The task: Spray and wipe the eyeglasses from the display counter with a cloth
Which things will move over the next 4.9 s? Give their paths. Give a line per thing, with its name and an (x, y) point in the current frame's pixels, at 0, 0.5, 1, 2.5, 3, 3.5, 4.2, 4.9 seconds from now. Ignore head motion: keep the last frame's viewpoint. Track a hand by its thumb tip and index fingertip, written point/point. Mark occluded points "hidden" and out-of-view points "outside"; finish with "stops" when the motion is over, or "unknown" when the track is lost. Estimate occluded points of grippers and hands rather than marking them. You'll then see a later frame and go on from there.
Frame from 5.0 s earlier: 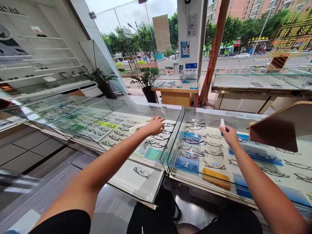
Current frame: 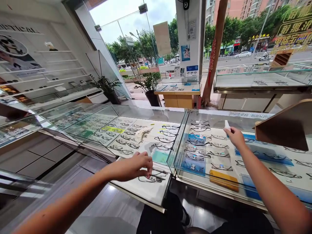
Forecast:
white display drawer: (144, 185) (144, 185) (144, 185) (140, 178) (144, 165) (145, 162) hidden hidden
dark-framed eyeglasses: (153, 176) (174, 119) (178, 121) (175, 120) stops
left hand: (152, 172)/(148, 178) (173, 118)/(172, 121) (176, 120)/(176, 123) (128, 174)/(115, 174) (136, 153)/(128, 159) (145, 149)/(130, 149) (162, 143)/(162, 145) (165, 143)/(165, 145)

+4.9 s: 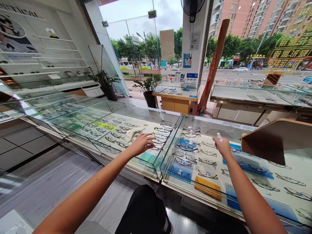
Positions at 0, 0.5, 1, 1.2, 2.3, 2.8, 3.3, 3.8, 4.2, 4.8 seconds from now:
left hand: (154, 146)/(154, 148) (155, 146)/(155, 147) (157, 145)/(156, 146) (156, 143)/(156, 144) (159, 136)/(160, 137) (157, 137)/(158, 138) (159, 133)/(160, 133) (158, 132)/(158, 134) (157, 132)/(158, 134) (158, 133)/(160, 133)

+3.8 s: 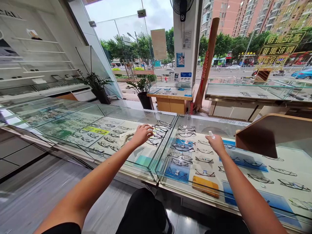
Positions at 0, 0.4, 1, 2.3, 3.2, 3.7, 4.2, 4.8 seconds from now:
left hand: (152, 134)/(152, 136) (152, 134)/(152, 136) (153, 135)/(155, 135) (154, 132)/(153, 135) (149, 139)/(148, 140) (160, 125)/(161, 125) (163, 125)/(163, 127) (163, 122)/(163, 124)

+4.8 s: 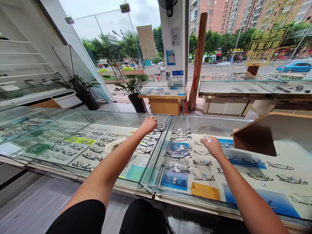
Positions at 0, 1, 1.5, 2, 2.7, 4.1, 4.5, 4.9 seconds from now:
small white spray bottle: (207, 138) (207, 139) (208, 137) (211, 137) (181, 164) (169, 123) (174, 129) (174, 129)
thin-rimmed eyeglasses with tag: (181, 132) (181, 132) (181, 132) (181, 132) (181, 132) (191, 130) (188, 130) (186, 128)
left hand: (156, 126)/(156, 128) (152, 131)/(155, 130) (177, 168)/(176, 167) (179, 156)/(178, 157) (166, 163)/(170, 149) (179, 123)/(172, 129) (183, 130)/(182, 134) (184, 133)/(181, 133)
right hand: (201, 139)/(209, 145) (201, 140)/(208, 145) (202, 139)/(207, 144) (205, 139)/(211, 143) (180, 158)/(173, 161) (196, 132)/(190, 135) (192, 134)/(187, 134) (188, 134)/(185, 133)

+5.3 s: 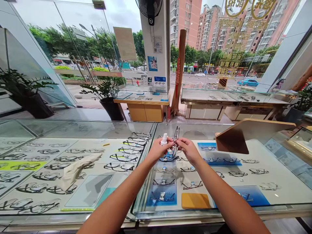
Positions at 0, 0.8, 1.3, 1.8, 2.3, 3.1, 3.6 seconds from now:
small white spray bottle: (164, 140) (155, 136) (160, 138) (172, 146) (172, 145) (164, 142) (165, 142)
thin-rimmed eyeglasses with tag: (176, 139) (186, 147) (183, 136) (179, 137) (192, 136) (175, 140) (174, 138)
left hand: (175, 142)/(172, 143) (164, 140)/(161, 140) (167, 138)/(167, 138) (177, 148)/(181, 143) (176, 147)/(176, 149) (166, 137)/(166, 145) (168, 139)/(167, 145)
right hand: (177, 140)/(176, 143) (187, 147)/(190, 148) (187, 136)/(188, 139) (184, 138)/(185, 141) (198, 130)/(197, 132) (176, 145)/(177, 148) (175, 146)/(175, 148)

